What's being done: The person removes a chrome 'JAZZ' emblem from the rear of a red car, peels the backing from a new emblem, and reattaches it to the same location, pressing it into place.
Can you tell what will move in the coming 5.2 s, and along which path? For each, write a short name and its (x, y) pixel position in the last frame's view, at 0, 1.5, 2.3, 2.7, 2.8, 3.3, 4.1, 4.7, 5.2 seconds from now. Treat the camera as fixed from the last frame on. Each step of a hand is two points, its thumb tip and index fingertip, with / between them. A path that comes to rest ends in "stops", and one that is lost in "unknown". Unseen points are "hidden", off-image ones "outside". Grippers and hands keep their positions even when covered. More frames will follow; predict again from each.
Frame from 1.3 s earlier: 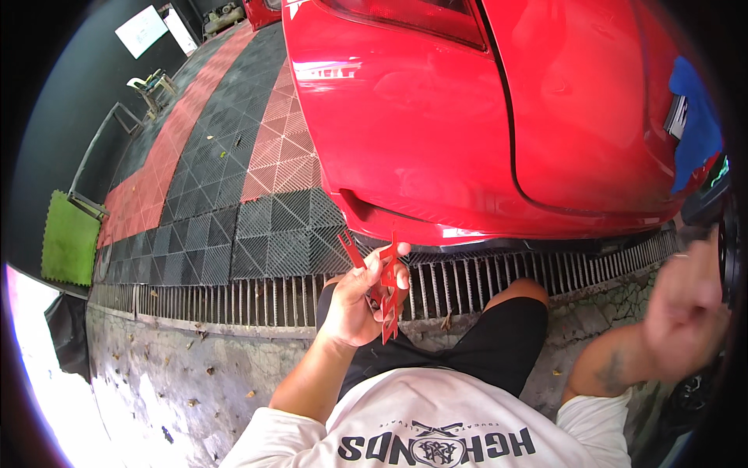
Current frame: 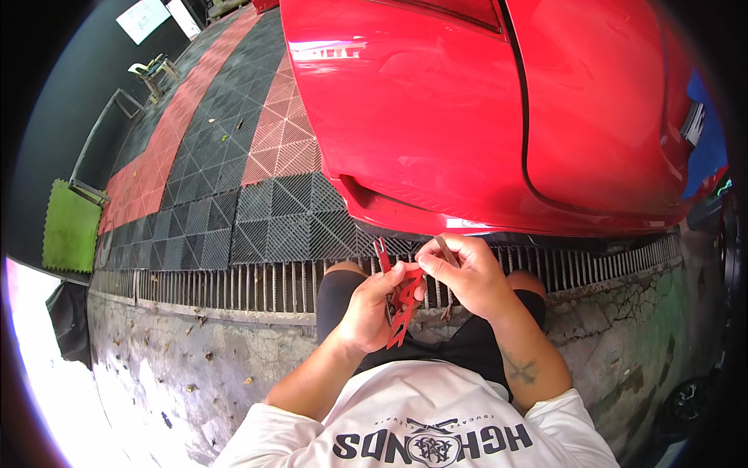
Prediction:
chrome JAZZ emblem: (404, 304) (437, 291) (443, 290) (446, 288) (445, 301) (459, 308) (450, 317) (458, 322) (441, 311)
chrome i-VTEC emblem: (382, 257) (362, 339) (346, 354) (346, 354) (346, 354) (346, 354) (361, 343) (341, 238) (345, 247)
small chrome badge piece: hidden hidden (304, 332) (304, 332) (304, 332) (320, 339) (369, 357) (354, 277) (347, 236)
slim metal utility knife: (448, 253) (475, 272) (467, 294) (464, 300) (467, 290) (480, 305) (476, 304) (480, 316) (462, 303)
left hand: (394, 262)/(426, 270) (360, 353)/(355, 338) (284, 349)/(285, 348) (305, 344)/(301, 342) (305, 338)/(302, 335) (304, 338)/(301, 337) (357, 365)/(357, 359) (342, 243)/(339, 243) (313, 248)/(309, 246)
right hand: (421, 259)/(420, 267) (449, 273)/(445, 269) (455, 261)/(454, 260) (454, 269)/(451, 269) (455, 277)/(454, 279) (469, 292)/(468, 291) (458, 296)/(459, 297) (469, 307)/(468, 307) (449, 293)/(448, 296)

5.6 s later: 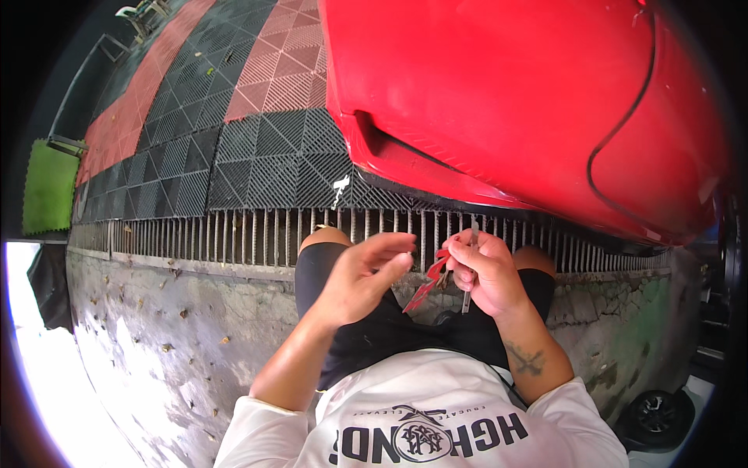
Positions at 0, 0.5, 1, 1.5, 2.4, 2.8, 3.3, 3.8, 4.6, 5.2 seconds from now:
chrome JAZZ emblem: (430, 278) (418, 289) (430, 292) (431, 296) (430, 297) (427, 299) (444, 266) (449, 261) (443, 297) (428, 266)
slim metal utility knife: (471, 267) (472, 267) (485, 310) (487, 312) (486, 313) (486, 311) hidden hidden (486, 284) (491, 306)
left hand: (404, 256)/(409, 240) (427, 261)/(433, 254) (437, 256)/(448, 262) (438, 259)/(450, 264) (434, 260)/(448, 265) (438, 262)/(447, 268) (442, 266)/(443, 261) (446, 269)/(444, 250) (434, 272)/(455, 261) (401, 230)/(427, 219)
right hand: (454, 244)/(449, 247) (467, 256)/(460, 258) (462, 262)/(459, 264) (462, 266)/(461, 269) (462, 267)/(460, 270) (460, 269)/(458, 271) (460, 274)/(463, 269) (457, 265)/(467, 259) (462, 279)/(467, 277) (467, 301)/(475, 299)

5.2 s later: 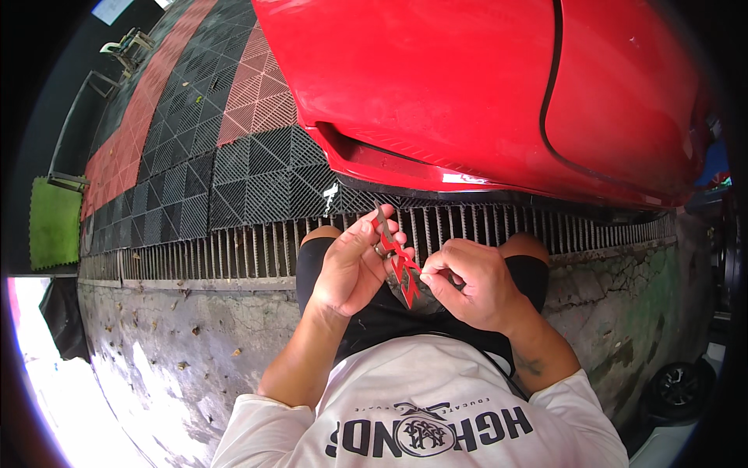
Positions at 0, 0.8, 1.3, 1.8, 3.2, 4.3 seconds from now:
chrome JAZZ emblem: (394, 250) (348, 210) (332, 206) (329, 208) (411, 260) (418, 271)
slim metal utility knife: (453, 280) hidden hidden hidden (446, 238) (451, 253)
red adhesive backing strip: (404, 267) (390, 264) (386, 269) (415, 281) hidden hidden
left hand: (363, 220)/(389, 207) (314, 191)/(331, 170) (291, 182)/(307, 162) (292, 186)/(309, 163) (390, 230)/(420, 222) (400, 243)/(429, 237)
right hand: (429, 277)/(436, 274) (423, 303)/(430, 303) (423, 308)/(430, 309) (436, 300)/(436, 290) (425, 233)/(425, 226) (428, 246)/(432, 242)

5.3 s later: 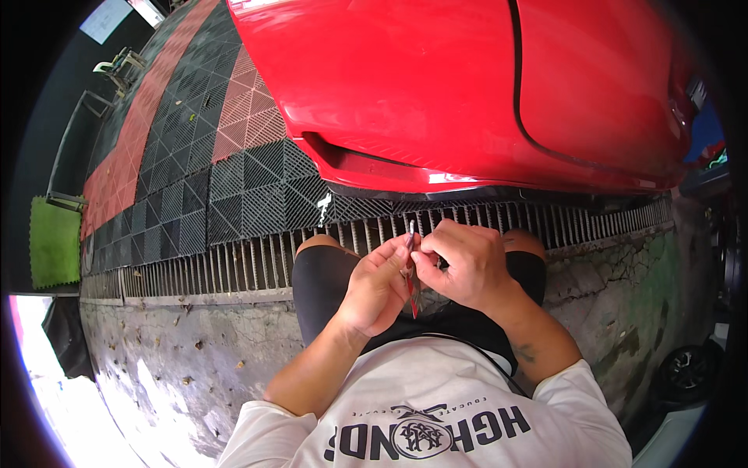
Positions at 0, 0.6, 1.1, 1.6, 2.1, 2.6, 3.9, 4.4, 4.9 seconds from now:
chrome JAZZ emblem: (411, 269) (401, 248) (396, 245) (390, 240) (394, 238) (396, 240) (400, 247) (401, 248) (409, 245)
slim metal utility knife: (439, 260) (444, 233) (425, 259) (455, 227) (428, 233) (431, 236) (436, 243) stops
left hand: (399, 245)/(418, 237) (382, 233)/(404, 211) (386, 235)/(400, 210) (375, 232)/(388, 207) (382, 235)/(394, 214) (384, 236)/(397, 219) (392, 245)/(401, 227) (391, 244)/(403, 230) (400, 249)/(411, 231)
right hand: (419, 258)/(434, 255) (442, 244)/(442, 222) (409, 258)/(408, 248) (442, 240)/(452, 217) (412, 231)/(409, 222) (412, 233)/(410, 225) (416, 239)/(416, 235) (416, 246)/(416, 240) (416, 247)/(425, 243)

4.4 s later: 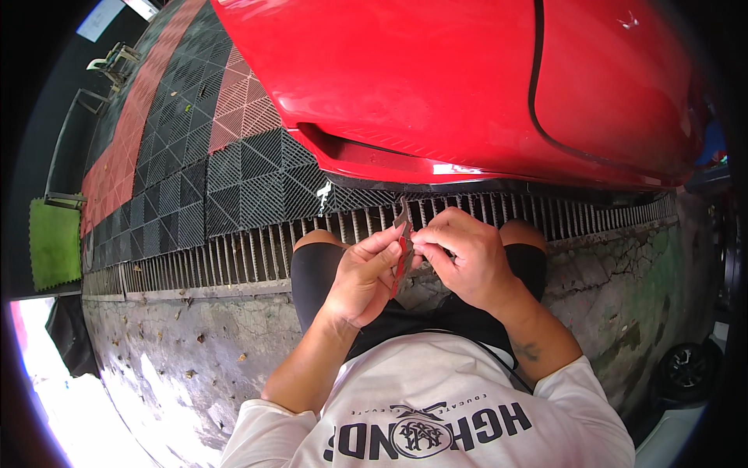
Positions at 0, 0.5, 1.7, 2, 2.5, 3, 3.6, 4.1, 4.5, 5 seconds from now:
chrome JAZZ emblem: (403, 246) (412, 242) (405, 229) (406, 225) (406, 225) (408, 225) (409, 226) (414, 228) (410, 228) (393, 225)
slim metal utility knife: (442, 249) (438, 245) (446, 233) (437, 236) (438, 239) (440, 240) (462, 246) (443, 243) (439, 258) (434, 277)
left hand: (393, 242)/(405, 226) (403, 246)/(414, 227) (391, 234)/(399, 203) (394, 236)/(397, 201) (395, 238)/(393, 200) (397, 239)/(392, 200) (402, 246)/(395, 203) (404, 252)/(391, 201) (401, 251)/(390, 204) (385, 237)/(375, 199)
right hand: (420, 245)/(420, 239) (420, 245)/(429, 241) (443, 239)/(444, 232) (423, 235)/(419, 228) (419, 237)/(420, 230) (420, 238)/(421, 233) (420, 246)/(427, 244) (419, 249)/(427, 243) (416, 256)/(431, 251) (412, 279)/(430, 272)

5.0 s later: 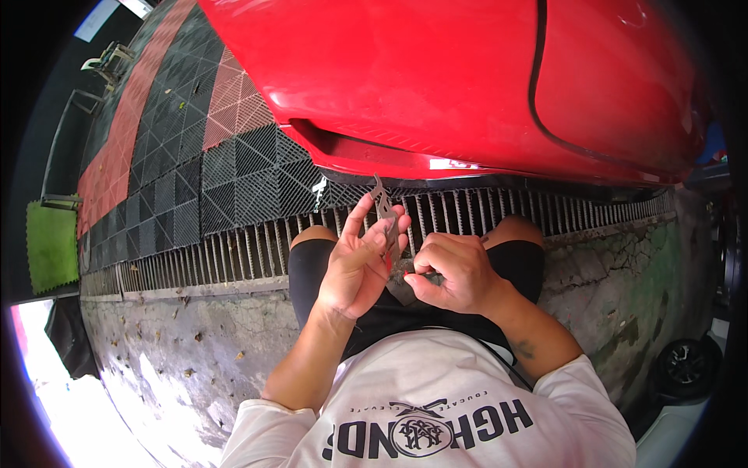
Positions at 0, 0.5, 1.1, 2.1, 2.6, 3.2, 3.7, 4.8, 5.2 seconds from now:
chrome JAZZ emblem: (388, 222) (371, 215) (376, 209) (381, 207) (383, 208) (381, 210) (381, 210) (361, 217) (378, 198)
slim metal utility knife: (430, 276) (423, 260) (414, 240) (420, 241) (422, 244) (422, 249) (444, 253) hidden hidden
left hand: (380, 235)/(369, 196) (360, 223)/(354, 187) (363, 221)/(357, 185) (372, 222)/(362, 182) (375, 224)/(365, 183) (376, 229)/(364, 188) (380, 234)/(361, 188) (351, 225)/(332, 181) (382, 214)/(335, 163)
right hand: (408, 278)/(426, 271) (432, 285)/(421, 263) (399, 241)/(400, 234) (402, 241)/(409, 238) (404, 243)/(411, 240) (403, 249)/(410, 245) (401, 256)/(409, 250) (415, 305)/(407, 290) (410, 242)/(418, 223)

